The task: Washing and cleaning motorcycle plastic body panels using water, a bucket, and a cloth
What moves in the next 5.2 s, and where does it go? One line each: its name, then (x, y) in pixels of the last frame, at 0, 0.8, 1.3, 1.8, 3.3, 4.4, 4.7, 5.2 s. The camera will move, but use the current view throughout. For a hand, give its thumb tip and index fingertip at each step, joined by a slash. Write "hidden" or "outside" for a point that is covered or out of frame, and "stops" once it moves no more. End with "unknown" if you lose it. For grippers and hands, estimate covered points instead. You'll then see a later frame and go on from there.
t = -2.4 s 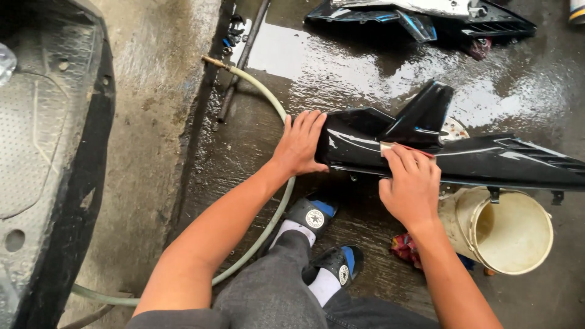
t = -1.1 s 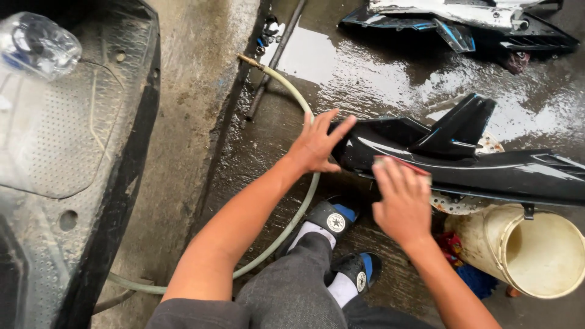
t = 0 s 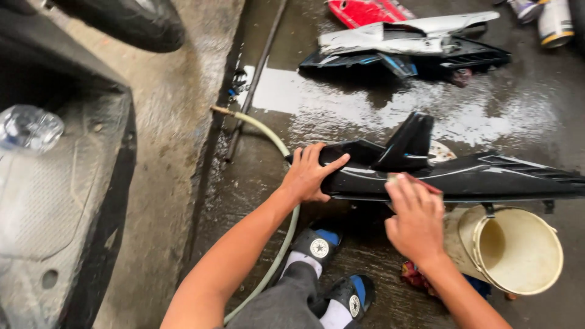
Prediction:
long glossy black motorcycle side panel: (430, 178) (417, 180) (404, 182) (418, 172) (460, 197) (436, 165) (434, 169) (424, 177)
small red scrubbing pad: (416, 184) (490, 181) (485, 185) (443, 185) (488, 268) (423, 183) (427, 183) (436, 183)
left hand: (327, 200)/(348, 156) (325, 195)/(349, 157) (335, 205)/(349, 156) (355, 189)/(367, 143) (441, 285)/(445, 256) (392, 202)/(398, 172) (395, 203)/(398, 174) (404, 203)/(407, 176)
right hand: (398, 214)/(389, 180) (440, 206)/(457, 169) (446, 208)/(460, 174) (451, 200)/(434, 192) (483, 269)/(472, 246) (403, 217)/(404, 175) (410, 215)/(411, 174) (413, 212)/(421, 172)

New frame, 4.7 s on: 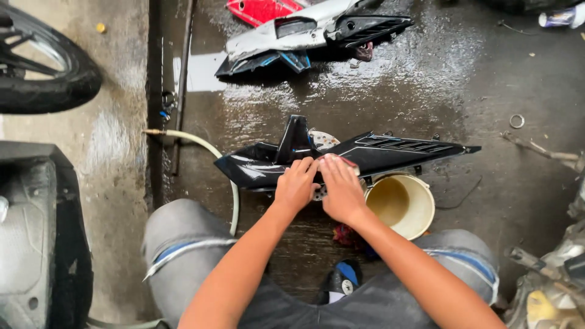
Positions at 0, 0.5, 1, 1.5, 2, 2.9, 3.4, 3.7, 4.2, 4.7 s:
long glossy black motorcycle side panel: (331, 158) (321, 167) (325, 165) (327, 169) (329, 172) (327, 169) (326, 169) (328, 167) (328, 165) (316, 167)
small red scrubbing pad: (343, 164) (348, 163) (355, 165) (371, 162) (388, 163) (395, 168) (426, 156) (373, 157) (394, 152) (373, 155)
left hand: (317, 186)/(315, 160) (323, 185)/(321, 161) (326, 187)/(325, 166) (314, 181)/(317, 167) (314, 183)/(314, 165) (311, 182)/(311, 166) (305, 177)/(322, 165) (304, 176)/(322, 164) (304, 174)/(322, 164) (303, 180)/(307, 166)
right hand: (331, 195)/(326, 158) (332, 192)/(334, 155) (339, 199)/(337, 161) (345, 197)/(349, 156) (357, 187)/(368, 151) (362, 193)/(373, 156) (388, 177)/(405, 145) (351, 185)/(355, 148) (360, 179)/(371, 142) (349, 187)/(356, 149)

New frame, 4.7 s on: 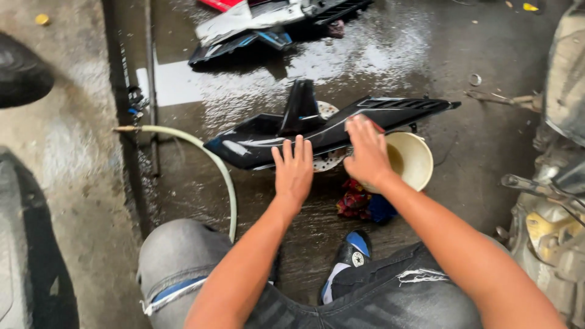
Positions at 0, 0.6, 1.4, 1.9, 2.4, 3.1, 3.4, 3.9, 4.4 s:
long glossy black motorcycle side panel: (324, 134) (324, 128) (336, 130) (333, 130) (336, 125) (338, 129) (340, 132) (317, 138) (326, 134)
small red scrubbing pad: (367, 125) (334, 132) (274, 142) (235, 138) (234, 136) (260, 112) (275, 118) (311, 132) (301, 123)
left hand: (306, 158)/(308, 142) (256, 161)/(263, 165) (269, 161)/(270, 162) (269, 161)/(271, 158) (272, 158)/(271, 155) (273, 155)/(273, 156) (273, 157)/(274, 158) (298, 167)/(289, 140) (297, 164)/(289, 140)
right hand: (348, 161)/(349, 122) (325, 173)/(314, 134) (279, 174)/(261, 156) (244, 163)/(233, 155) (235, 160)/(230, 149) (244, 140)/(251, 118) (261, 148)/(266, 126) (309, 163)/(302, 137) (309, 141)/(299, 127)

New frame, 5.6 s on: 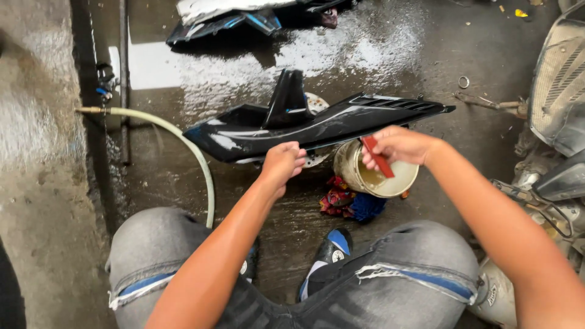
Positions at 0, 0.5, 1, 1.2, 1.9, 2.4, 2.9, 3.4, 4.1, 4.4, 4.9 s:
small red scrubbing pad: (378, 156) (346, 99) (376, 162) (369, 179) (380, 97) (336, 125) (354, 111) (391, 102) (346, 105) (352, 100) (311, 118)
left hand: (295, 145)/(295, 142) (280, 133)/(278, 130) (279, 138)/(281, 132) (279, 140)/(281, 133) (300, 160)/(300, 136) (297, 170)/(304, 136) (302, 172)/(304, 137) (302, 172)/(304, 136) (302, 174)/(304, 137) (303, 173)/(304, 137) (304, 167)/(306, 141)
right hand: (374, 149)/(363, 150) (350, 110)/(341, 106) (377, 167)/(380, 168) (363, 176)/(361, 176) (381, 108)/(373, 96) (338, 152)/(319, 126) (349, 137)/(337, 109) (380, 129)/(377, 101) (347, 125)/(337, 108) (348, 120)/(341, 106) (320, 139)/(302, 122)

